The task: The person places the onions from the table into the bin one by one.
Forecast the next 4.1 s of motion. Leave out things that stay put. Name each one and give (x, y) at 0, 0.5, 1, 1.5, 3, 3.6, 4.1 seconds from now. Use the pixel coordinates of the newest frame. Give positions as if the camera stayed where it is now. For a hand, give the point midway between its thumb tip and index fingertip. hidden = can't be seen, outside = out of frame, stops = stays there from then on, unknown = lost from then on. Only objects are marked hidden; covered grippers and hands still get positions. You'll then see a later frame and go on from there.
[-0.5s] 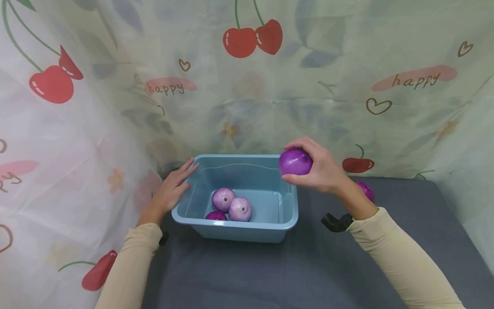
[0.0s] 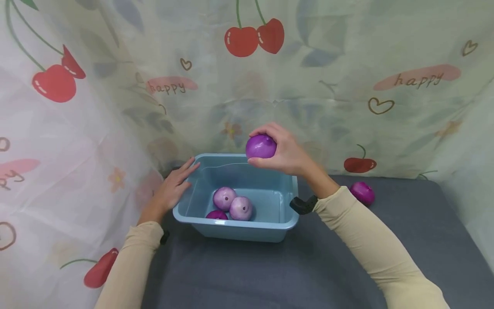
purple and white onion: (261, 147) (234, 153) (224, 162) (228, 170) (268, 195) stops
right hand: (250, 150) (227, 155) (218, 165) (223, 174) (222, 172) (250, 156) (296, 149)

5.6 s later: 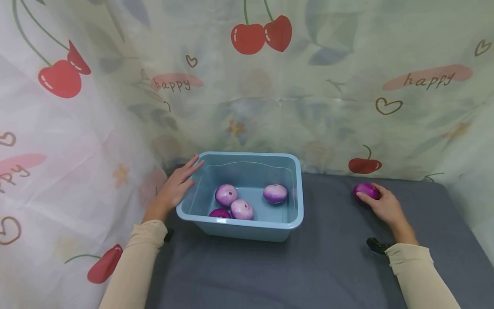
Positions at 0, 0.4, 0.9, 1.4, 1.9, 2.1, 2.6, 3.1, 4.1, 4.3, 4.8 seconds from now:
dark magenta onion: (367, 192) (367, 192) (364, 190) (352, 175) (333, 163) (319, 157) (287, 149) (262, 146) (229, 165) (232, 171) (238, 175)
right hand: (362, 186) (361, 186) (359, 184) (346, 169) (324, 159) (311, 154) (279, 147) (254, 146) (224, 165) (228, 172) (235, 176)

